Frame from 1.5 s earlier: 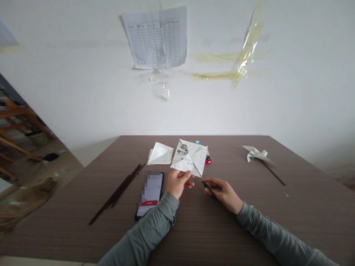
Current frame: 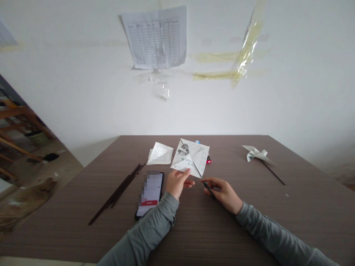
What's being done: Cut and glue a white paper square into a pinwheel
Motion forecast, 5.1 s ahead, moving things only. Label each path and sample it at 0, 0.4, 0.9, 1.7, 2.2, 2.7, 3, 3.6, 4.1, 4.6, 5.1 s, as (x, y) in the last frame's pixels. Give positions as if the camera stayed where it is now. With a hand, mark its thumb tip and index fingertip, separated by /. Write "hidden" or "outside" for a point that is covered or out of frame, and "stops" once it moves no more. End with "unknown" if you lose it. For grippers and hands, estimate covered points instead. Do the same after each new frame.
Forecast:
white printed paper square: (191, 157) (190, 157) (191, 158) (191, 159) (191, 160) (193, 159) (196, 161) (195, 174) (195, 177) (194, 177) (198, 179)
black-handled scissors: (205, 184) (205, 184) (204, 182) (204, 182) (204, 182) (207, 182) (212, 182) (213, 188) (216, 190) (232, 193) (224, 177)
left hand: (193, 169)/(188, 172) (191, 168)/(189, 172) (194, 166)/(190, 175) (193, 168)/(190, 173) (192, 169)/(189, 174) (192, 167)/(186, 172) (188, 167)/(180, 177) (188, 183)/(193, 174) (187, 185)/(192, 177) (185, 184)/(190, 175) (188, 188)/(195, 179)
right hand: (201, 189)/(198, 185) (201, 189)/(198, 185) (201, 189)/(198, 184) (201, 190)/(199, 186) (201, 190)/(199, 187) (202, 188)/(200, 184) (207, 187)/(206, 184) (209, 196)/(209, 193) (219, 197)/(216, 193) (232, 201)/(227, 196) (221, 183)/(217, 177)

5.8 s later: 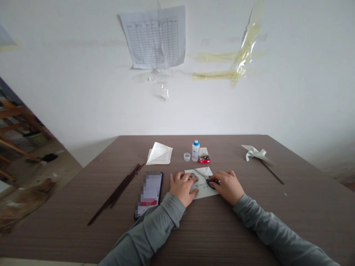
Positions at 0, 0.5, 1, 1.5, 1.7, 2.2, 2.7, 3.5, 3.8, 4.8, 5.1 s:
black-handled scissors: (207, 179) (207, 180) (203, 180) (197, 181) (197, 180) (193, 177) (185, 172) (178, 165) (176, 163) (174, 159) (174, 159)
left hand: (193, 191)/(198, 180) (194, 192)/(198, 181) (194, 192)/(198, 180) (196, 194)/(198, 186) (199, 196)/(199, 191) (191, 189)/(195, 191) (177, 182)/(183, 184) (181, 178)/(185, 173) (181, 173)/(183, 169) (185, 174)/(188, 166) (191, 187)/(195, 178)
right hand: (210, 182)/(209, 183) (221, 180)/(213, 180) (217, 182)/(212, 184) (207, 186)/(204, 185) (207, 188)/(202, 179) (209, 190)/(203, 181) stops

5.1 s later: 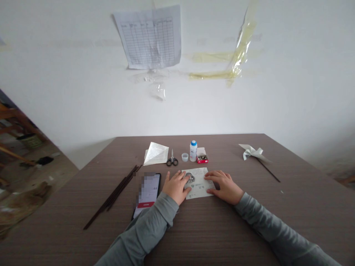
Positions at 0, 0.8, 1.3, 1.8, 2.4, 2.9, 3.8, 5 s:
glue bottle with blue top: (193, 151) (193, 151) (193, 151) (192, 151) (199, 153) (208, 161) (204, 167) (202, 169)
right hand: (207, 190)/(200, 181) (208, 180)/(202, 172) (199, 162)/(190, 155) (196, 158)/(185, 153) (205, 155)/(191, 152) (211, 161)/(205, 154) (197, 172)/(202, 172) (196, 174)/(202, 175)

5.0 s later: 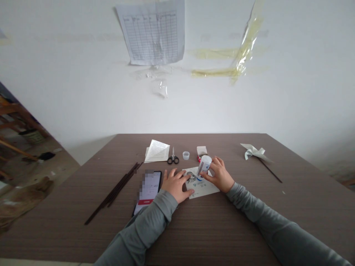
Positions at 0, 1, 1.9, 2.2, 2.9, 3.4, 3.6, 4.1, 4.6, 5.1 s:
glue bottle with blue top: (204, 167) (204, 167) (206, 164) (208, 166) (209, 159) (203, 155) (204, 156) (205, 158) (213, 152) (215, 155)
right hand: (198, 172)/(204, 174) (198, 173)/(204, 174) (200, 169)/(201, 165) (206, 167)/(200, 159) (215, 161)/(208, 154) (214, 159)/(210, 155) (208, 159)/(207, 153) (204, 160)/(206, 155) (210, 152)/(213, 150) (214, 158)/(215, 151)

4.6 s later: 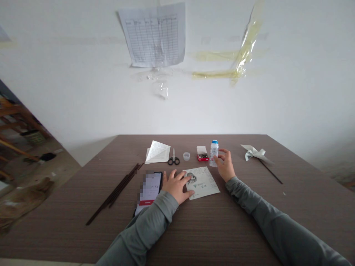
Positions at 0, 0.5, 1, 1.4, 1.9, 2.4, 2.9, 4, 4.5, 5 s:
glue bottle with blue top: (214, 153) (216, 156) (215, 157) (210, 155) (196, 150) stops
right hand: (211, 153)/(214, 151) (215, 159)/(216, 152) (211, 156)/(215, 157) (207, 153)/(210, 154) (192, 151)/(197, 150) (192, 153)/(194, 150) (197, 155)/(197, 148) (204, 192)/(201, 188) (205, 187)/(200, 186) (205, 182)/(203, 185)

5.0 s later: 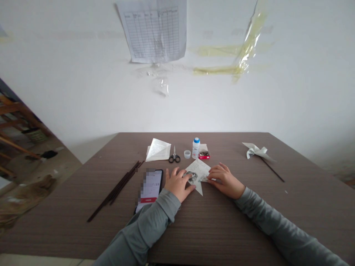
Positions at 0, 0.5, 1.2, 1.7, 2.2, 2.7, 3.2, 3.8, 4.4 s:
left hand: (192, 186)/(193, 177) (192, 188)/(195, 177) (195, 189)/(196, 176) (195, 189)/(197, 178) (197, 189)/(198, 177) (198, 189)/(202, 176) stops
right hand: (207, 180)/(205, 183) (205, 174)/(203, 173) (206, 171)/(203, 176) (205, 172)/(202, 175) (205, 173)/(202, 176) (205, 173)/(202, 176) (206, 178)/(200, 176) stops

